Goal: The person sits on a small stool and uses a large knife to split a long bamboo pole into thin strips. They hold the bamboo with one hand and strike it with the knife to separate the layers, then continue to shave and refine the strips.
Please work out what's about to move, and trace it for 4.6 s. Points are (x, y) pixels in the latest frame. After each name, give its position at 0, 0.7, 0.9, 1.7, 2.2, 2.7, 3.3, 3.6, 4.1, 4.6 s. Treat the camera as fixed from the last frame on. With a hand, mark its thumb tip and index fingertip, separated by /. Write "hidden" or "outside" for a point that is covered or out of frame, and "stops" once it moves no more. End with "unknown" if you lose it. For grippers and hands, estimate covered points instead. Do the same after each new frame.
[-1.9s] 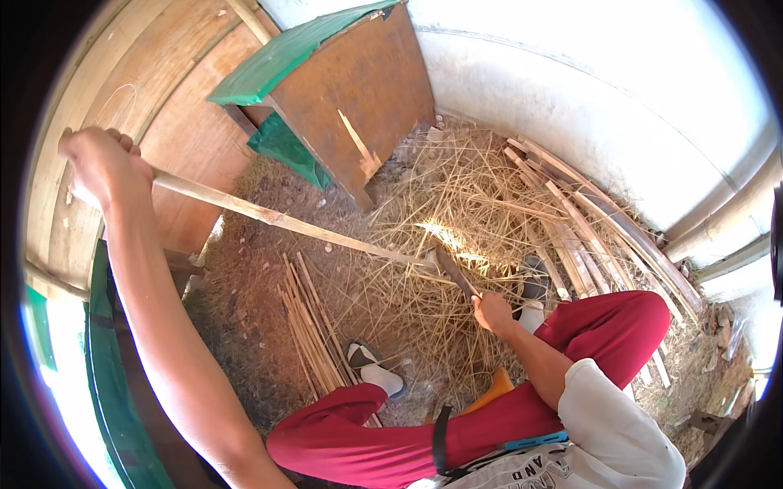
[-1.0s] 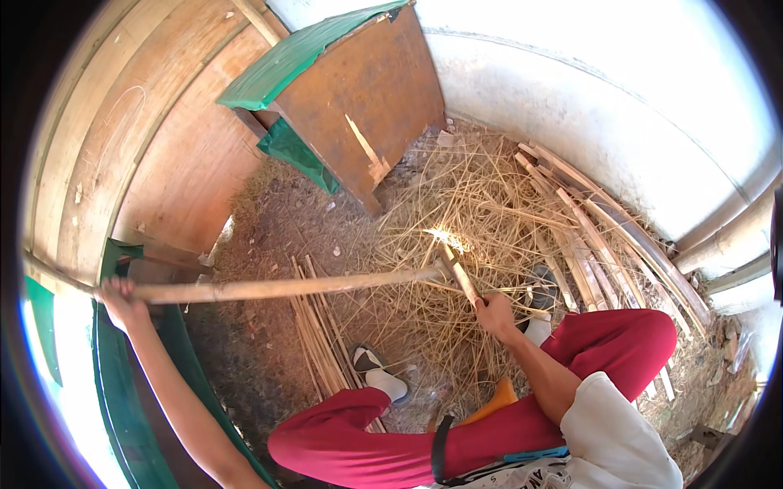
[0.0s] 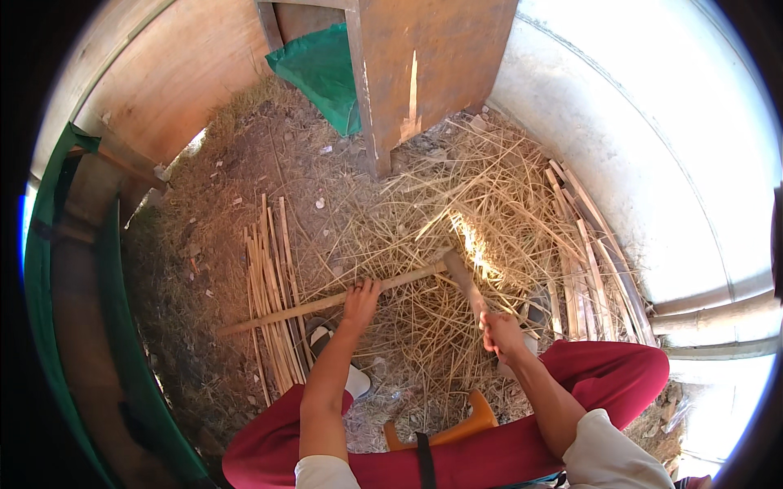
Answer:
long bamboo strip: (333, 301) (335, 311) (330, 319) (317, 310) (339, 314) (340, 313) (339, 305) stops
large knife: (467, 286) (476, 257) (460, 272) (457, 272) (451, 272) (451, 266) (451, 260) stops
left hand: (369, 296)/(374, 282) (386, 292)/(388, 283) (391, 290)/(392, 283) (388, 286)/(390, 273) (390, 290)/(394, 286) (391, 293)/(396, 285) (390, 286)/(387, 283) stops
right hand: (483, 313)/(484, 327) (497, 301)/(503, 309) (485, 302)/(492, 305) (476, 308)/(482, 313) (470, 307)/(477, 311) (467, 299)/(473, 303) (468, 301)/(473, 301) (466, 301)/(471, 304) (461, 297)/(467, 303) (460, 297)/(466, 305)

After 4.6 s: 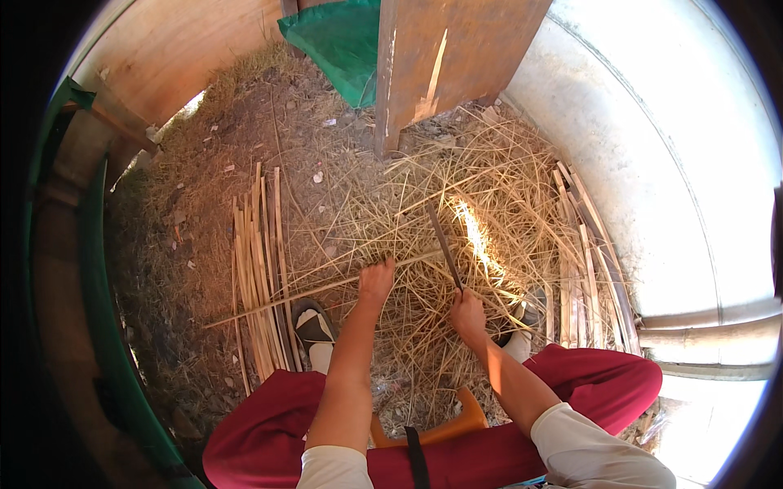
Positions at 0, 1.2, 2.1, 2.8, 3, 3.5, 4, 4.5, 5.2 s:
large knife: (447, 252) (447, 248) (442, 250) (456, 252) (456, 252) (455, 250) (450, 260) (463, 214) (460, 249)
right hand: (457, 290)/(462, 299) (457, 276)/(462, 295) (456, 277)/(466, 290) (469, 293)/(476, 295) (473, 284)/(475, 295) (477, 287)/(483, 287) (462, 301)/(468, 305) (478, 267)/(478, 273) (474, 270)/(466, 284)

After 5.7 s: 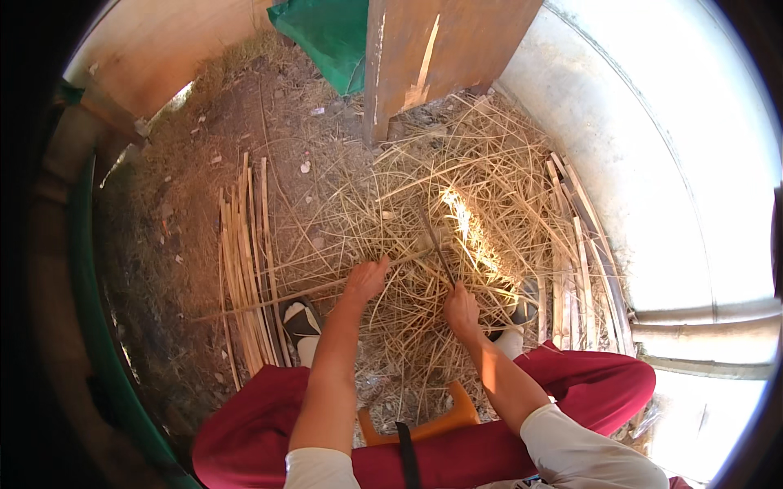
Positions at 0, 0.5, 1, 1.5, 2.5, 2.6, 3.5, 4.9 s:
large knife: (440, 253) (438, 230) (546, 126) (440, 246) (450, 226) (442, 235) (465, 185) (443, 239)
right hand: (452, 283)/(457, 291) (450, 261)/(459, 278) (517, 200)/(484, 209) (451, 279)/(455, 298) (463, 266)/(461, 282) (458, 270)/(456, 284) (463, 253)/(457, 260) (457, 277)/(461, 294)

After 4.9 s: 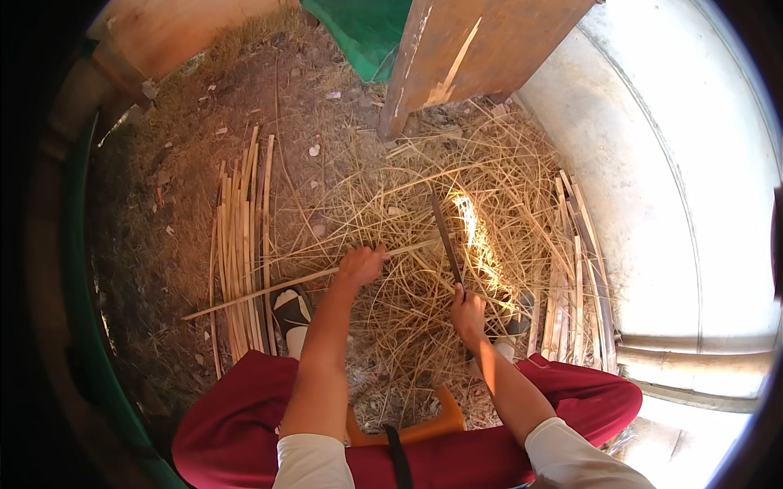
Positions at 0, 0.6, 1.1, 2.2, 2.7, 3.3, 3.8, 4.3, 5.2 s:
large knife: (448, 244) (449, 249) (459, 236) (445, 256) (508, 236) (465, 223) (457, 254) (458, 250) (496, 180)
right hand: (458, 284)/(460, 302) (453, 278)/(450, 298) (466, 274)/(458, 297) (451, 293)/(450, 317) (468, 277)/(463, 293) (485, 264)/(468, 287) (470, 288)/(467, 300) (473, 284)/(481, 288) (475, 248)/(473, 255)

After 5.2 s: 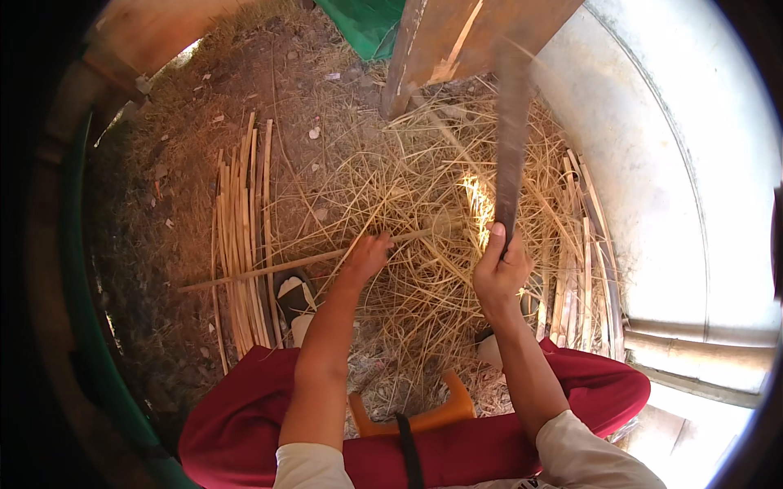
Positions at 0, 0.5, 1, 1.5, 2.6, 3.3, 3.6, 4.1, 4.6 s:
large knife: (509, 159) (461, 221) (451, 239) (488, 183) (462, 222) (471, 241) (463, 249) (465, 241) (453, 224)
right hand: (488, 231)/(485, 238) (472, 255)/(464, 270) (455, 274)/(462, 276) (495, 240)/(479, 255) (469, 247)/(460, 261) (487, 294)/(487, 304) (477, 295)/(477, 305) (478, 283)/(477, 290) (464, 265)/(466, 275)

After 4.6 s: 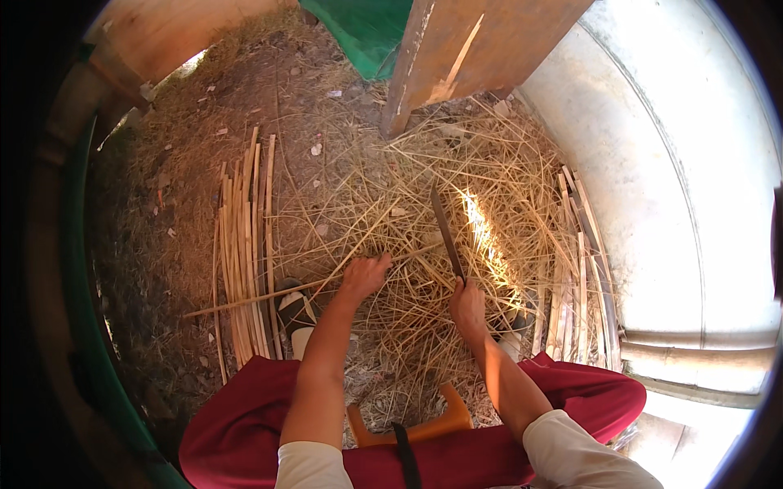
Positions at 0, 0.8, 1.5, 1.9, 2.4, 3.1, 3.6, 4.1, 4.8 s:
long bamboo strip: (316, 282) (318, 281) (317, 282) (322, 263) (315, 276) (277, 351) (249, 340) (233, 394) (203, 387)
large knife: (448, 240) (446, 235) (453, 225) (492, 232) (481, 293) stops
left hand: (384, 266)/(381, 265) (387, 264)/(383, 264) (382, 268)/(378, 264) (367, 250)/(358, 258) (372, 278)/(356, 275) (374, 305)/(345, 314) (391, 345)/(340, 323) (411, 337)/(349, 333) (378, 357)/(318, 343)
right hand: (459, 280)/(461, 289) (455, 272)/(463, 276) (470, 244)/(473, 260) (495, 284)/(490, 304) (492, 248)/(504, 209) (485, 267)/(491, 257) (525, 329)/(523, 336) (544, 294)/(544, 288) (571, 269)/(573, 249)

